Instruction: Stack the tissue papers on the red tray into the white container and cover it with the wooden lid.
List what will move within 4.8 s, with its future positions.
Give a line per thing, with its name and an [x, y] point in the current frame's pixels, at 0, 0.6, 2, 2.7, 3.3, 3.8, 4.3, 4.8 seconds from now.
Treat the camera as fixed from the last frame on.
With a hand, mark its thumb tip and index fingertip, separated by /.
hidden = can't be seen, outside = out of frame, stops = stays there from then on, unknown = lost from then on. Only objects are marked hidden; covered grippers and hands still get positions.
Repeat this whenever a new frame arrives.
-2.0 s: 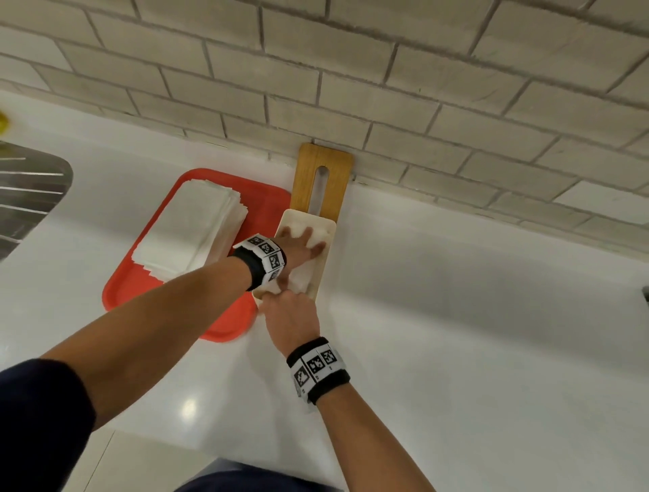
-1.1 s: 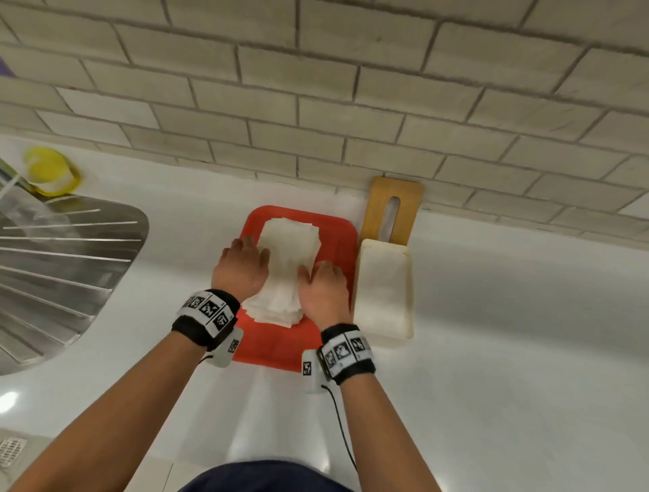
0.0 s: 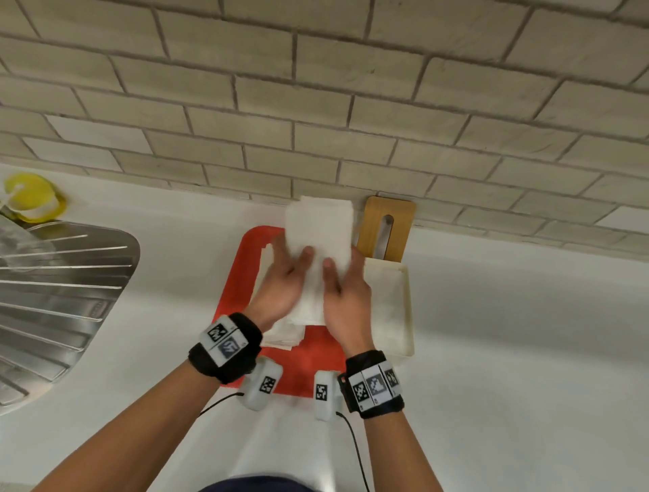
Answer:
stack of white tissues: [316, 256] [385, 298] [382, 300] [382, 310] [382, 310] [382, 310] hidden hidden
stack of white tissues: hidden [281, 294] [281, 294] [282, 295] [281, 284] [300, 260] [393, 289] [386, 302]
left hand: [310, 247]/[299, 234] [367, 323]/[377, 294] [370, 346]/[369, 304] [278, 297]/[271, 273] [271, 301]/[271, 280] [290, 258]/[290, 252] [386, 278]/[379, 264] [377, 283]/[365, 282]
right hand: [333, 260]/[347, 245] [402, 329]/[409, 304] [378, 352]/[379, 296] [297, 291]/[308, 294] [281, 288]/[298, 281] [308, 265]/[317, 247] [404, 285]/[394, 274] [394, 306]/[403, 295]

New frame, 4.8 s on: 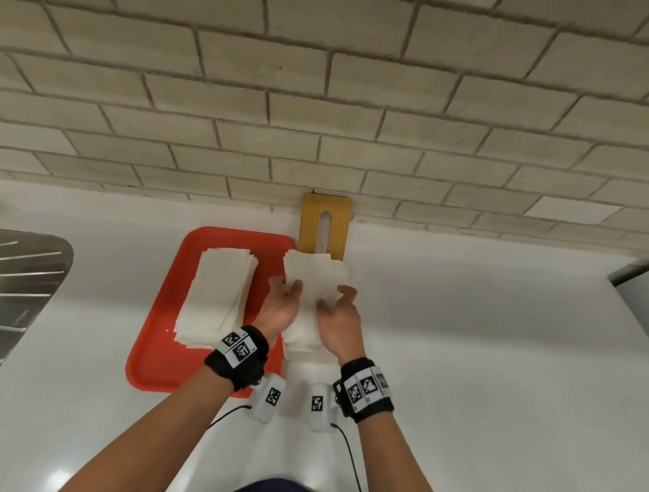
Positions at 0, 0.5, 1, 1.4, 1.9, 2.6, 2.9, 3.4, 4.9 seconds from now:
wooden lid with slot: [324, 227] [324, 227] [324, 227] [324, 227] [324, 227] [339, 198] [318, 279] [316, 301] [317, 302]
stack of white tissues: [312, 297] [312, 279] [319, 295] [317, 303] [318, 304] [318, 304] [313, 301] stops
left hand: [302, 278]/[293, 278] [303, 266]/[307, 271] [299, 287]/[291, 269] [319, 297]/[320, 267] [329, 343]/[331, 276] [336, 343]/[325, 282] [311, 330]/[311, 290] [307, 308]/[292, 278] [330, 298]/[313, 260]
right hand: [321, 300]/[334, 289] [326, 289]/[343, 277] [339, 294]/[340, 277] [314, 309]/[320, 275] [323, 300]/[325, 288] [358, 212]/[363, 200] [344, 276]/[347, 260] [309, 309]/[344, 297] [329, 330]/[342, 313]

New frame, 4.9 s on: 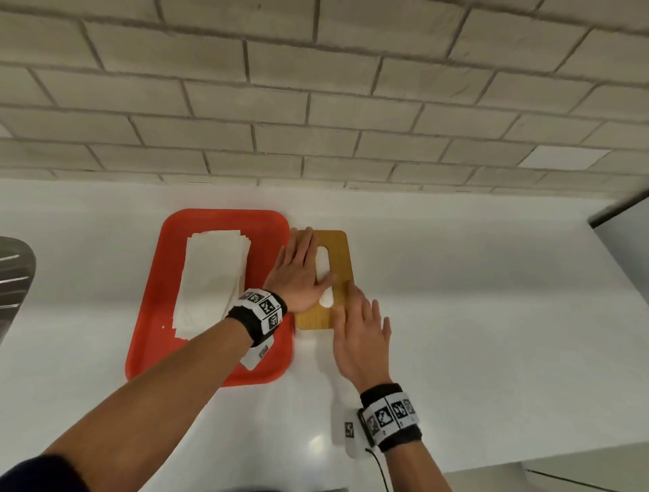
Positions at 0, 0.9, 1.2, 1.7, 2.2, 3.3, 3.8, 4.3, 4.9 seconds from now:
left hand: [337, 272]/[313, 234] [354, 321]/[311, 248] [354, 321]/[313, 247] [353, 321]/[313, 247] [354, 321]/[313, 249] [352, 320]/[311, 248] [353, 321]/[306, 247] [325, 298]/[315, 298] [329, 292]/[312, 288]
right hand: [341, 306]/[350, 286] [320, 281]/[326, 281] [326, 280]/[333, 277] [323, 280]/[327, 277] [321, 279]/[323, 276] [317, 280]/[318, 278] [325, 228]/[329, 237] [334, 256]/[320, 258] [313, 236]/[308, 234]

